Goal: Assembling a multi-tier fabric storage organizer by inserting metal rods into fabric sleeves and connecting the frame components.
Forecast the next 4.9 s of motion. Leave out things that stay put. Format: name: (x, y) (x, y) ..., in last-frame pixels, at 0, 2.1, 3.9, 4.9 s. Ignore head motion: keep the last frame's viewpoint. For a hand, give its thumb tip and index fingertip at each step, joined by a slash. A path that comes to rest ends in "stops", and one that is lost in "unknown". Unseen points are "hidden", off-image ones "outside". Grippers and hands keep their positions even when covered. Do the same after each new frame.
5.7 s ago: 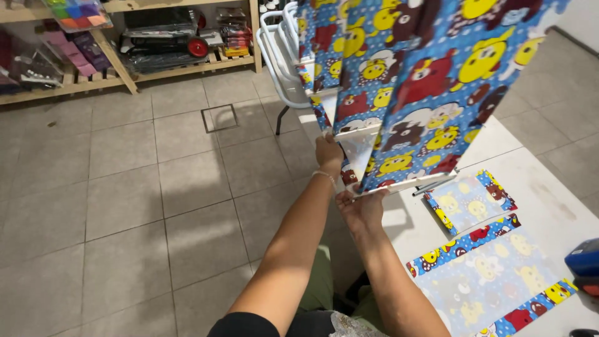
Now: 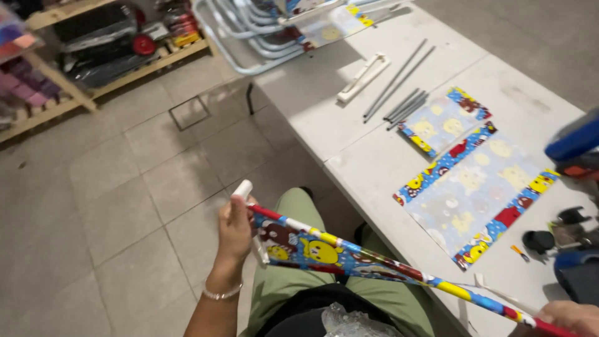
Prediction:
cartoon-print fabric panel: (374, 262) (429, 192) hidden (445, 224)
white plastic side bracket: (251, 220) (294, 131) (164, 132) (233, 162)
white plastic side bracket: (510, 301) hidden hidden (542, 275)
long metal rod: hidden hidden (288, 190) (349, 199)
left hand: (232, 198)/(253, 213) (278, 178)/(287, 201) (170, 167)/(190, 182) (235, 188)/(249, 206)
right hand: (555, 327)/(553, 322) (515, 301)/(552, 292) unknown

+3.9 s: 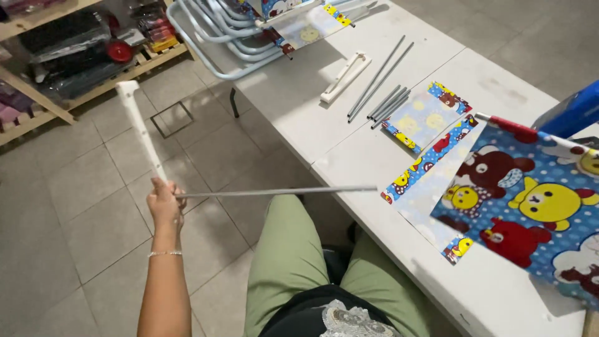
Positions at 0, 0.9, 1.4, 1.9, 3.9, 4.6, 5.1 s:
cartoon-print fabric panel: hidden (436, 218) (427, 207) stops
white plastic side bracket: (145, 140) (220, 167) (263, 171) (282, 175) (222, 205) (292, 191) (287, 193)
white plastic side bracket: hidden (534, 262) (542, 235) stops
long metal rod: (279, 192) (340, 198) (402, 240) (397, 215) hidden (403, 159) (383, 100)
left hand: (154, 176)/(176, 191) (224, 193)/(240, 211) (271, 201)/(273, 220) (295, 222)/(305, 236) (244, 240)/(253, 245) (297, 223)/(301, 237) (293, 221)/(297, 234)

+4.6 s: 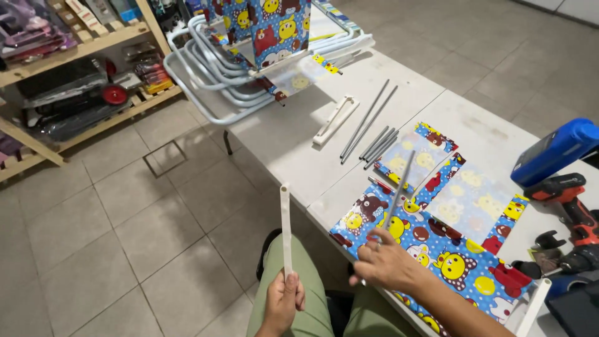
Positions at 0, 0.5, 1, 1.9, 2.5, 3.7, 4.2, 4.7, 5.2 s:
cartoon-print fabric panel: (426, 257) (426, 257) (426, 257) (426, 257) (426, 257) (492, 264) (429, 297) (453, 321) (466, 330)
white plastic side bracket: (286, 239) (278, 236) (284, 170) (322, 116) (332, 133) stops
white plastic side bracket: (533, 309) (533, 309) (533, 309) (533, 309) (533, 309) outside outside outside outside
long metal rod: (395, 201) (371, 141) stops
left hand: (292, 273)/(297, 288) (288, 269)/(293, 283) (288, 206)/(293, 208) (310, 142)/(306, 132) (337, 173)/(337, 161) (368, 260)/(376, 250) (335, 232)/(344, 240) (338, 244)/(337, 248) (347, 288)/(351, 284)
right hand: (346, 282)/(363, 270) (342, 183)/(339, 178) (367, 223)/(368, 200) (420, 330)/(418, 316) outside outside outside outside outside

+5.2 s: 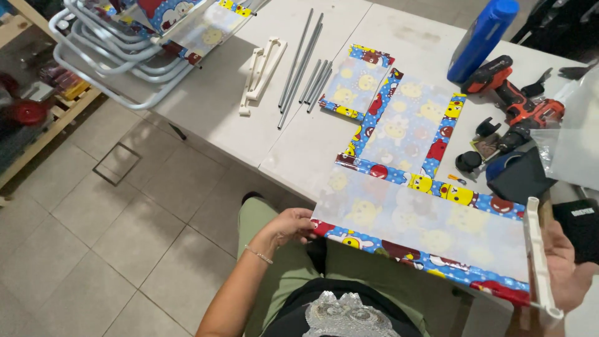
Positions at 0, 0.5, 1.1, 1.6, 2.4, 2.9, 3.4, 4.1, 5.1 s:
cartoon-print fabric panel: (421, 227) (395, 235) (256, 186) (277, 97) (406, 118) (403, 139) (405, 137) (403, 141) (406, 144)
white plastic side bracket: (539, 262) (511, 275) (566, 281) outside outside outside hidden hidden (490, 209)
long metal rod: hidden hidden (445, 295) (438, 316) (440, 319) (448, 325) (446, 322) (442, 315) (324, 223)
left hand: (316, 225)/(320, 221) (305, 205)/(292, 216) (166, 181)/(172, 179) (212, 56)/(219, 59) (384, 171)/(361, 165) (391, 196)/(388, 201) (400, 199)/(401, 203) (399, 188)/(410, 211) (395, 245)/(406, 244)
right hand: (577, 251)/(557, 227) (507, 250)/(502, 241) outside/(594, 266) outside/(591, 279) outside outside outside outside (492, 202)/(479, 193)

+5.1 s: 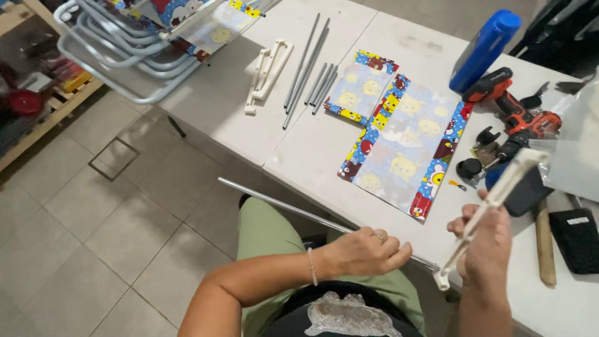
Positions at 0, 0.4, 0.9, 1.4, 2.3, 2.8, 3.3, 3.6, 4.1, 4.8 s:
white plastic side bracket: (487, 211) (456, 206) (395, 164) (496, 239) (305, 232) (255, 278) (251, 202) (229, 204) (224, 146) (250, 82)
long metal rod: (323, 222) (305, 220) (340, 227) (365, 241) (460, 296) (484, 270) (324, 137) (310, 78) stops
left hand: (393, 245)/(404, 244) (375, 246)/(356, 235) (376, 216)/(352, 228) (380, 249)/(371, 259) (364, 293)/(380, 296) (310, 333)/(277, 288) (251, 214)/(254, 197) (238, 197)/(232, 175) (243, 125)/(245, 95) (270, 78)/(271, 56)
right hand: (488, 205)/(475, 197) (431, 224)/(419, 237) (417, 214)/(402, 195) (437, 254)/(415, 258) (357, 316)/(359, 324) (381, 299)/(401, 284) (326, 205)/(322, 207) (304, 139)/(298, 139) (294, 154)/(283, 132) (357, 197)/(359, 184)

